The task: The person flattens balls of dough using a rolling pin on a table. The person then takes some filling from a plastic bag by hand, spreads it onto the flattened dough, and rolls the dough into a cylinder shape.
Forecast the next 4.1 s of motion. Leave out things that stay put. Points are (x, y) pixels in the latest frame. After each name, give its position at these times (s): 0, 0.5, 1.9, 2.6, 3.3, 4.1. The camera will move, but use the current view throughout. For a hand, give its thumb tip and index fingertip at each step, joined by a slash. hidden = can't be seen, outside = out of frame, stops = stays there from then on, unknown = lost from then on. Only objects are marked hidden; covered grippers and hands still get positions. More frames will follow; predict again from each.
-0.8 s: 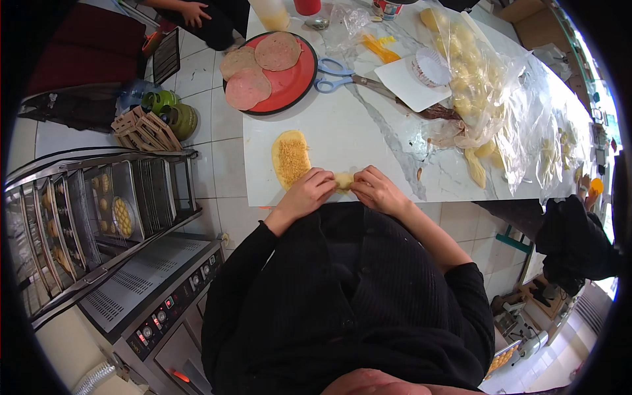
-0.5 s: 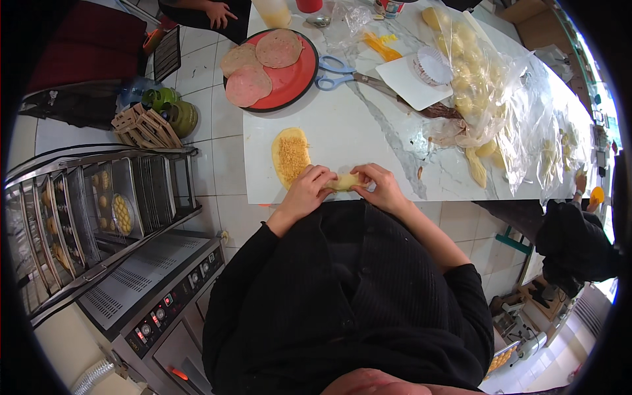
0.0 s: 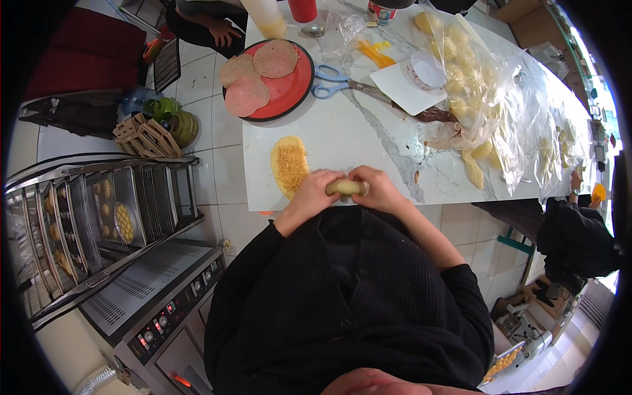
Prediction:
rolled yellow filled dough: (346, 187) (360, 153) stops
yellow dough with brown filling: (289, 166) (289, 166) (294, 169) (295, 174) (295, 178) (297, 185)
left hand: (338, 193)/(344, 175) (347, 170)/(343, 135) (277, 150)/(277, 144) (281, 160)/(281, 155) (281, 185)/(282, 177) (283, 191)/(286, 183)
right hand: (355, 193)/(351, 177) (373, 168)/(380, 141) (304, 145)/(299, 137) (304, 160)/(299, 147) (314, 184)/(305, 179) (315, 191)/(307, 186)

